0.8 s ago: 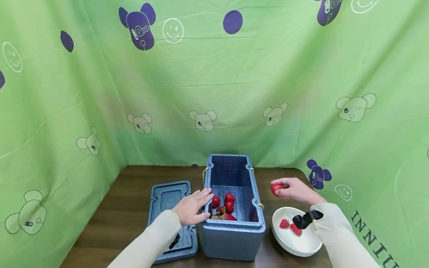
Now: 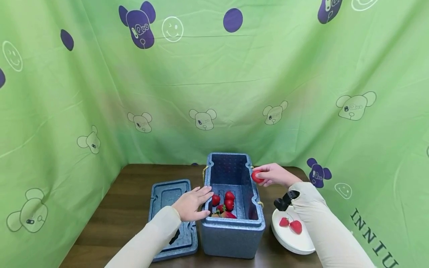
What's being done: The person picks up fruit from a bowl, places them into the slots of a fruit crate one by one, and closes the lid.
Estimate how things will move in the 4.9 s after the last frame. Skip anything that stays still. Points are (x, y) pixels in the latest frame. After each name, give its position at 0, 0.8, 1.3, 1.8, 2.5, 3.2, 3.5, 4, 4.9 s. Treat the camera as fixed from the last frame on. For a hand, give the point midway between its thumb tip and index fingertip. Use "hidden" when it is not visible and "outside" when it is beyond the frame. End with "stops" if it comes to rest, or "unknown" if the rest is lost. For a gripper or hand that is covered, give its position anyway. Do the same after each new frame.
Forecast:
red strawberry: (257, 176) (241, 176) (228, 177) (219, 183) (219, 190) (218, 198) stops
right hand: (266, 173) (249, 172) (236, 175) (226, 181) (226, 189) (225, 199) (227, 201) (228, 203) (232, 180)

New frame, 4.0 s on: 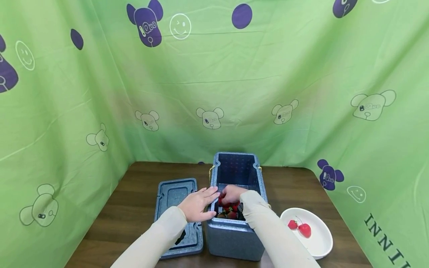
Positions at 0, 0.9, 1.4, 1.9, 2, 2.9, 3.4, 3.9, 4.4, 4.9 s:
large red strawberry: (305, 230) (305, 230) (305, 230) (305, 230) (305, 230) (305, 230) (305, 236) (299, 232) (294, 227) (288, 221)
right hand: (235, 204) (239, 181) (275, 176) (305, 187) (307, 190) (314, 221) (312, 226) unknown

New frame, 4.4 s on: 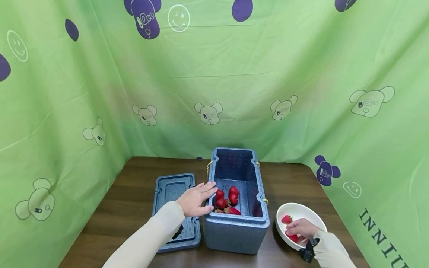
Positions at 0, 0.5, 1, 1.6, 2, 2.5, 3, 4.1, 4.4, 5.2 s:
large red strawberry: (290, 221) (285, 216) (282, 200) (279, 193) (274, 183) (263, 180) (255, 177) (234, 169) (229, 171) (230, 187)

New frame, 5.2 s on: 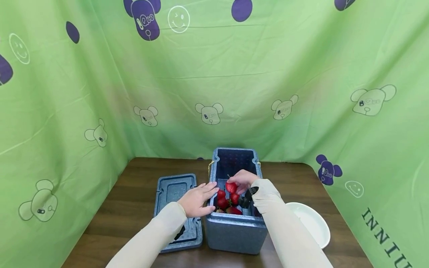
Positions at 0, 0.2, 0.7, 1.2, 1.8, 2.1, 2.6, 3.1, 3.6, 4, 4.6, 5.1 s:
small red strawberry: (288, 219) (288, 219) (288, 219) (288, 219) (288, 219) (288, 219) (288, 219) (287, 221) (284, 223) (285, 218) (285, 190) (275, 174)
right hand: (240, 184) (238, 185) (239, 181) (251, 170) (287, 177) (296, 191) (301, 215) (298, 222) (297, 228) (297, 221) (297, 194) (286, 178)

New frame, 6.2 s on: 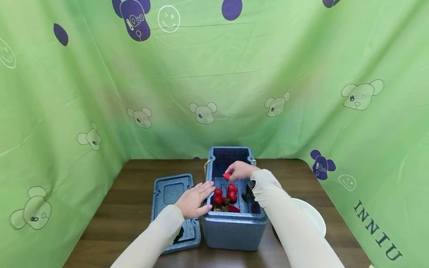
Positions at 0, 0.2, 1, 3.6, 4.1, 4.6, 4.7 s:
small red strawberry: (227, 176) (228, 180) (231, 194) stops
blue-gray foam crate lid: (176, 211) (176, 211) (176, 211) hidden (165, 200) (160, 189) (156, 185)

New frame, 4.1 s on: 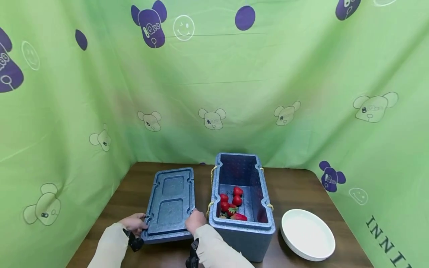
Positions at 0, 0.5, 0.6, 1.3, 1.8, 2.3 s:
blue-gray foam crate lid: (171, 203) (167, 192) (163, 188) (170, 165) (190, 160) hidden
right hand: (201, 216) (197, 206) (196, 202) (207, 175) (230, 173) unknown

